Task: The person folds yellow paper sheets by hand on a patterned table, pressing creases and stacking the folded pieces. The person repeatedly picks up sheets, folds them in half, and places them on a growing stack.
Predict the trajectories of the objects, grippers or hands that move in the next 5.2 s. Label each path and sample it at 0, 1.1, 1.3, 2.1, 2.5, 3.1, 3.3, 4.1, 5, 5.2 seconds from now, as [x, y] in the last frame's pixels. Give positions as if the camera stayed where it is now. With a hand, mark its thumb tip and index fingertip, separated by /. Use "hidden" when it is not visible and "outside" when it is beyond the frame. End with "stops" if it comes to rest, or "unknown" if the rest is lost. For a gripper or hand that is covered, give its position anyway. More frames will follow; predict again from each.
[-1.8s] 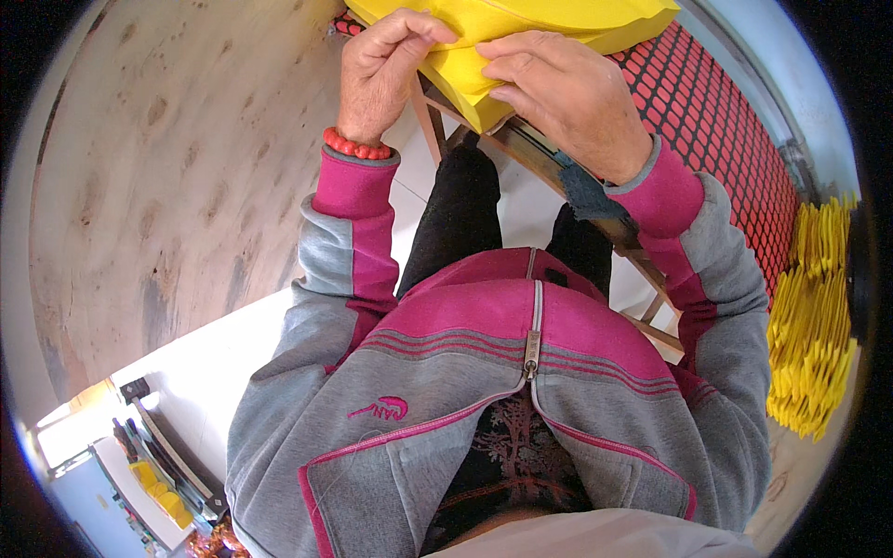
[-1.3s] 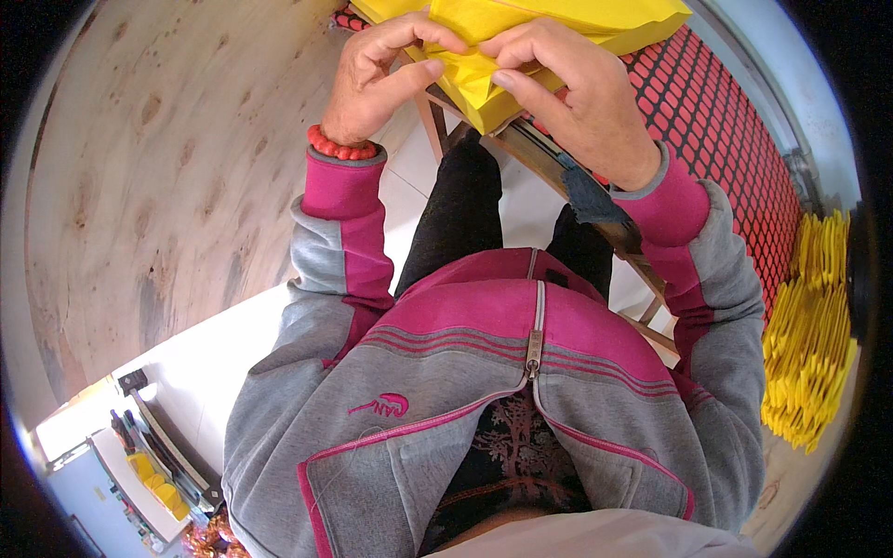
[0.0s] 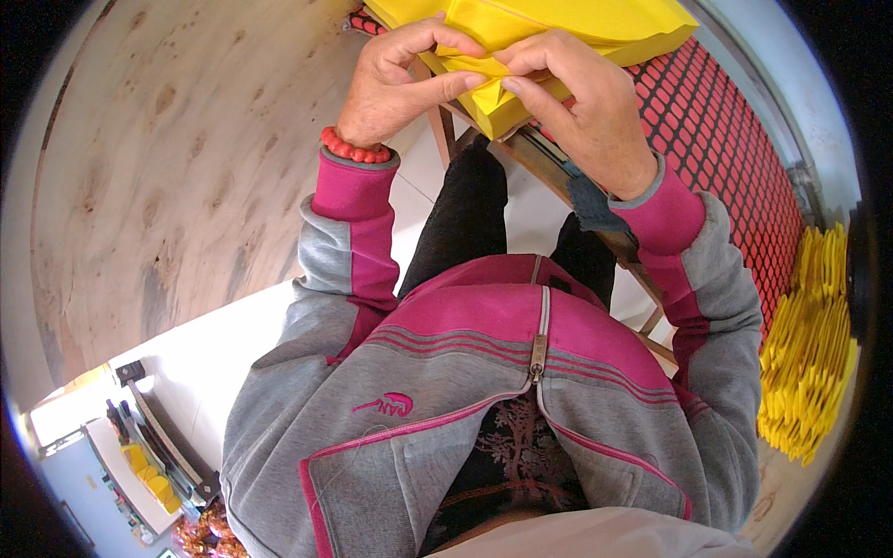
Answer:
bunch of yellow paper sheets: [523, 17] [509, 23] [502, 25] [497, 32] [488, 31] [491, 28] [489, 34] [489, 31] [482, 79] [487, 70]
left hand: [468, 81]/[475, 56] [457, 71]/[460, 53] [456, 62]/[457, 48] [461, 54]/[463, 41] [439, 60]/[451, 43] [460, 60]/[464, 46] [460, 56]/[464, 44] [451, 68]/[460, 48] [426, 30]/[411, 25] [426, 38]/[427, 35]
right hand: [509, 85]/[519, 70] [518, 80]/[523, 63] [522, 73]/[533, 55] [506, 82]/[514, 69] [508, 83]/[521, 69] [510, 83]/[524, 63] [508, 85]/[517, 71] [508, 78]/[522, 65] [601, 228]/[607, 215] [599, 222]/[601, 208]

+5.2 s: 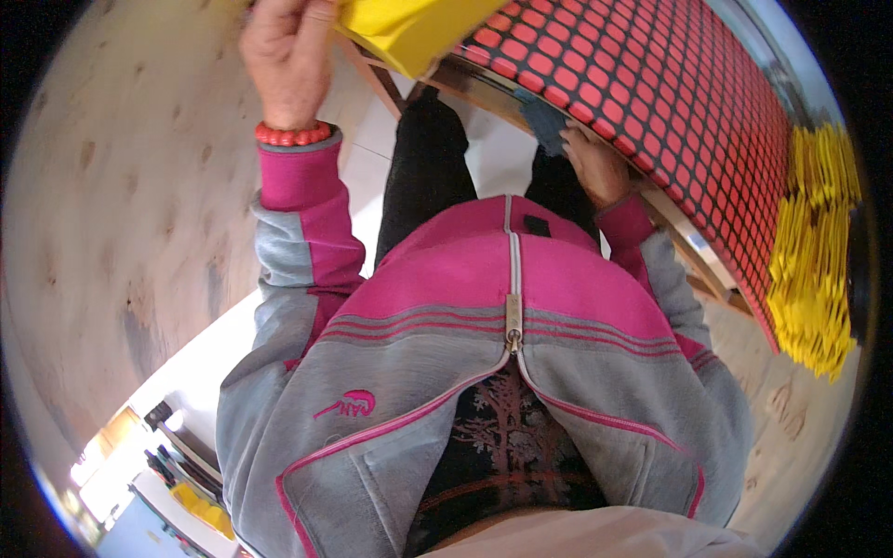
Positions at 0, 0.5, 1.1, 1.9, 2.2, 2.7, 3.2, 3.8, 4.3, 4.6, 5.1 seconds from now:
bunch of yellow paper sheets: [391, 11] outside outside outside outside outside outside outside stops
left hand: [316, 1]/outside [335, 8]/outside [333, 13]/outside [353, 10]/outside [354, 16]/[355, 9] [365, 8]/[357, 5] [345, 5]/outside [356, 27]/outside [361, 26]/outside [363, 22]/[365, 1] [364, 13]/[362, 0]
right hand: [568, 146]/[567, 131] [541, 187]/[541, 170] [416, 13]/outside [420, 14]/outside [418, 15]/outside [418, 13]/outside [416, 13]/outside [417, 9]/outside [412, 6]/outside [411, 7]/outside [416, 16]/outside

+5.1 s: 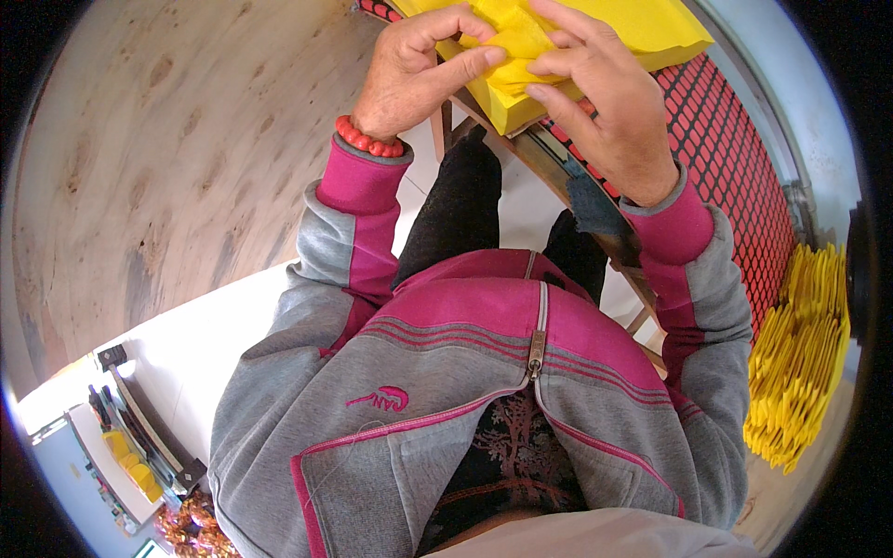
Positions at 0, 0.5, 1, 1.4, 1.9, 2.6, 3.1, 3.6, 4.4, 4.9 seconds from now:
bunch of yellow paper sheets: [519, 25] [520, 30] [528, 17] [535, 4] [539, 4] [566, 2] outside [719, 47] [690, 168] [689, 196]
left hand: [483, 58]/[485, 45] [482, 54]/[484, 42] [487, 58]/[488, 49] [494, 58]/[489, 52] [497, 56]/[487, 19] [496, 57]/[530, 26] [451, 9]/outside [597, 1]/[680, 5] [728, 326]/[728, 309] [711, 174]/[717, 129]
right hand: [540, 87]/[549, 68] [539, 85]/[552, 74] [552, 66]/[560, 49] [551, 57]/[563, 44] [557, 63]/[583, 52] [702, 121]/[708, 114] [688, 134]/[694, 131] [765, 121]/[695, 98] [749, 197]/[748, 187] [754, 197]/[749, 193]

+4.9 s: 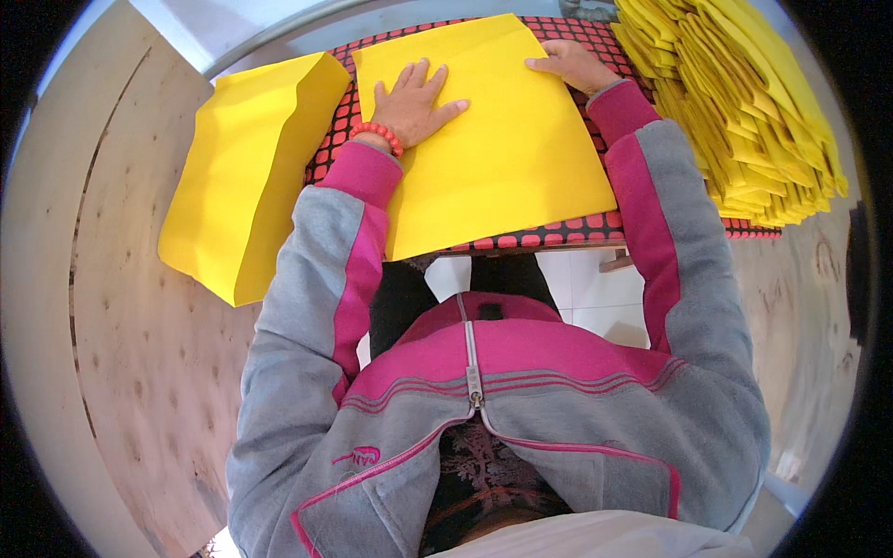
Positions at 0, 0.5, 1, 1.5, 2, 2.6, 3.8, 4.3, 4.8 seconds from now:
bunch of yellow paper sheets: [481, 139] [486, 139] [492, 144] [502, 145] [501, 137] [504, 129] [516, 127] [516, 127] [508, 132]
left hand: [464, 108]/[439, 69] [471, 107]/[457, 70] [497, 141]/[488, 85] [490, 135]/[471, 78] [487, 139]/[469, 80] [486, 129]/[467, 82] [481, 132]/[463, 83] [481, 126]/[459, 74] [477, 128]/[455, 81]
right hand: [523, 63]/[525, 63] [541, 83]/[563, 83] [529, 37]/[537, 48] [523, 45]/[531, 41] [527, 66]/[535, 58] [564, 80]/[564, 73] [565, 49]/[573, 60] [537, 33]/[539, 30] [527, 23]/[533, 35]

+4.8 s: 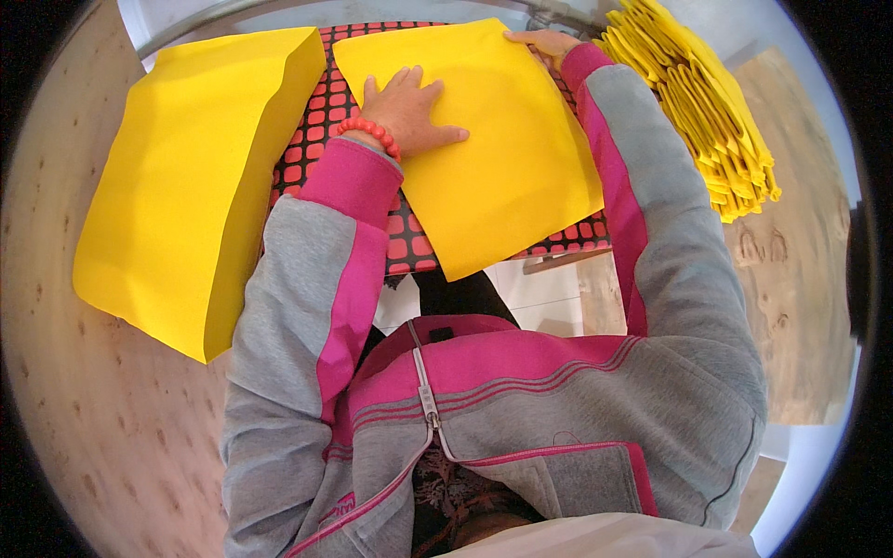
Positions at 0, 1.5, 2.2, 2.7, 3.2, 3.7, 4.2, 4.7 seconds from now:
bunch of yellow paper sheets: [474, 142] [493, 141] [494, 134] [492, 129] [488, 130] [486, 125] [493, 126] [492, 100]
left hand: [460, 137]/[434, 86] [453, 128]/[427, 86] [454, 133]/[429, 89] [453, 133]/[427, 92] [450, 133]/[426, 93] [449, 131]/[423, 96] [448, 128]/[421, 96] [436, 96]/[413, 60]
right hand: [503, 38]/[502, 50] [579, 97]/[570, 110] [564, 108]/[574, 108] [526, 51]/[528, 63] [513, 51]/[520, 55] [503, 43]/[514, 42] [518, 47]/[521, 57] [541, 55]/[539, 62]

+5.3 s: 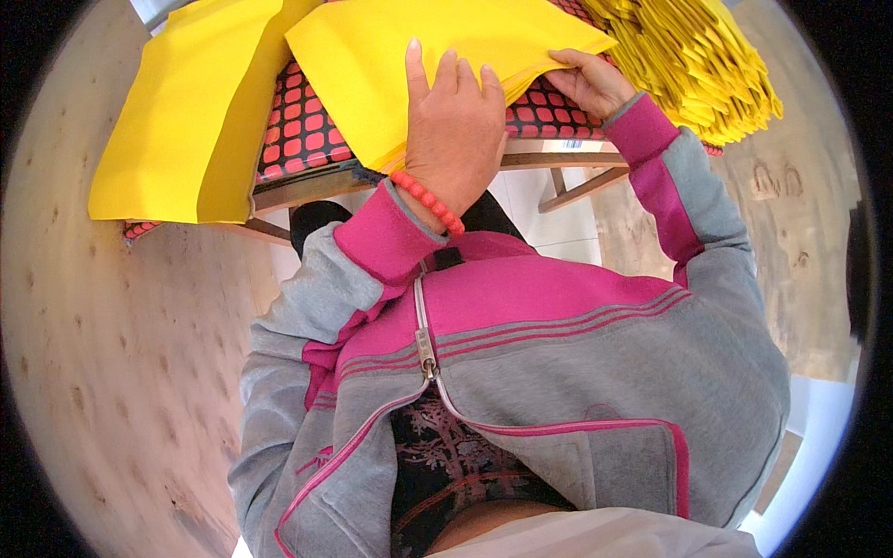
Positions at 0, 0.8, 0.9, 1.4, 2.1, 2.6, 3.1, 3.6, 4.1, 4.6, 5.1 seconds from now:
bunch of yellow paper sheets: [433, 59] [484, 64] [483, 63] [488, 74] [466, 52] [466, 51] [463, 58] [451, 58] [462, 57] [443, 60] [462, 54]
left hand: [500, 124]/[486, 72] [419, 129]/[431, 118] [417, 129]/[425, 122] [404, 131]/[414, 124] [330, 77]/[334, 67] [326, 74]/[316, 63] [316, 90]/[300, 65] [320, 97]/[306, 69] [312, 95]/[304, 68] [532, 127]/[519, 69] [507, 129]/[503, 74]
right hand: [550, 49]/[540, 44] [524, 161]/[529, 120] [525, 145]/[531, 100] [546, 134]/[531, 108] [585, 66]/[573, 52] [577, 60]/[584, 47] [576, 65]/[587, 45] [578, 61]/[587, 43] [576, 61]/[586, 44] [579, 61]/[585, 47] [503, 100]/[508, 61]

